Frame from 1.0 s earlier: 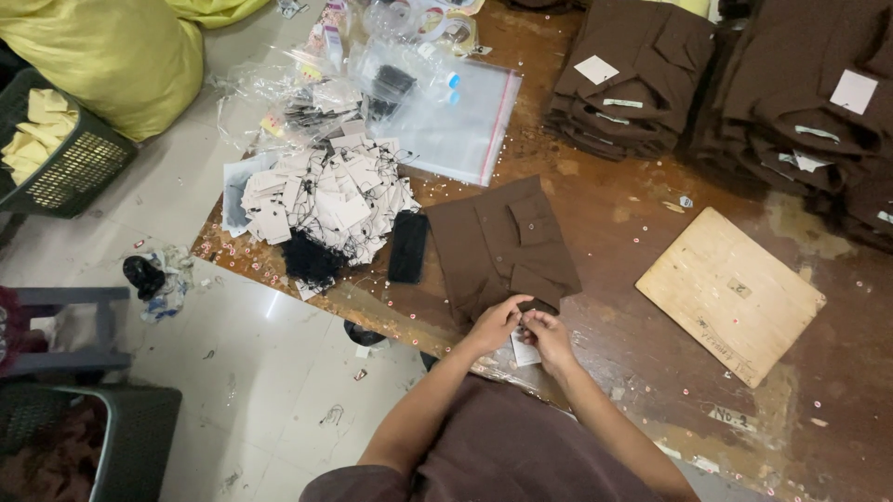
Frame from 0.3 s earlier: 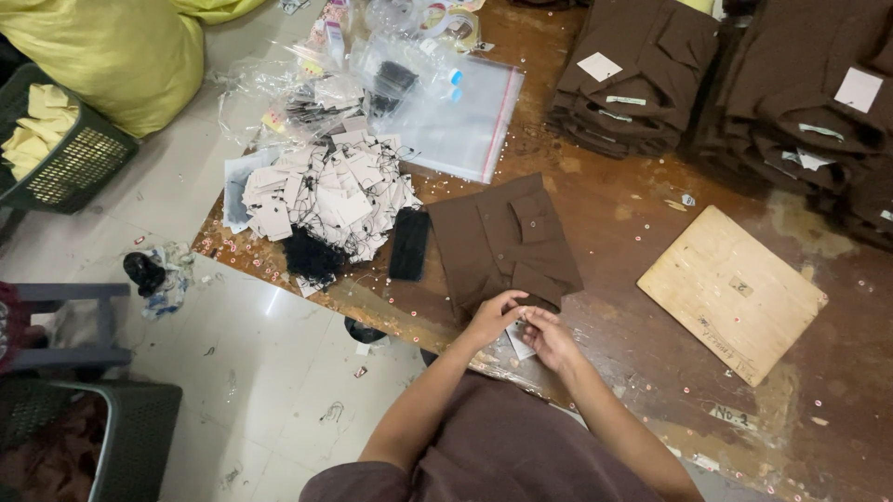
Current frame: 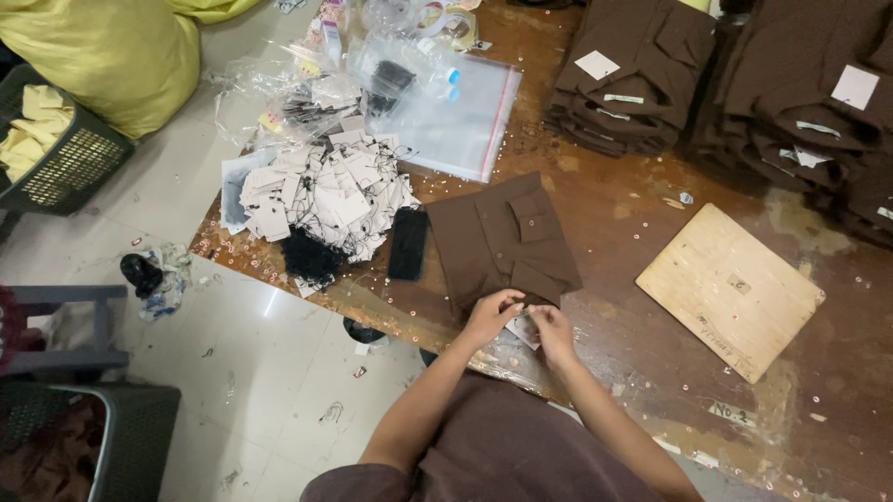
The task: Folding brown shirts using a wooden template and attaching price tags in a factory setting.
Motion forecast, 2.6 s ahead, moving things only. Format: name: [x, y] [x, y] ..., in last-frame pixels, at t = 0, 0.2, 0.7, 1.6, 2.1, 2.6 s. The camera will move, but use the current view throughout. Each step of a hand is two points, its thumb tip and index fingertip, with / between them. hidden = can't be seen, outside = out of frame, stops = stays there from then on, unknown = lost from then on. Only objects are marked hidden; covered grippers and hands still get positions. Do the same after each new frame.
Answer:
folded brown shirt: [504, 244] [504, 244] [504, 244] [504, 244] [504, 244] [502, 215]
left hand: [520, 306]/[523, 297] [516, 308]/[521, 297] [496, 311]/[500, 293] [504, 306]/[514, 297] [498, 316]/[501, 303] [487, 298]/[489, 267]
right hand: [529, 310]/[531, 311] [522, 331]/[533, 315] [533, 333]/[529, 325] [513, 293]/[511, 289] [517, 298]/[513, 298] [527, 290]/[533, 257]

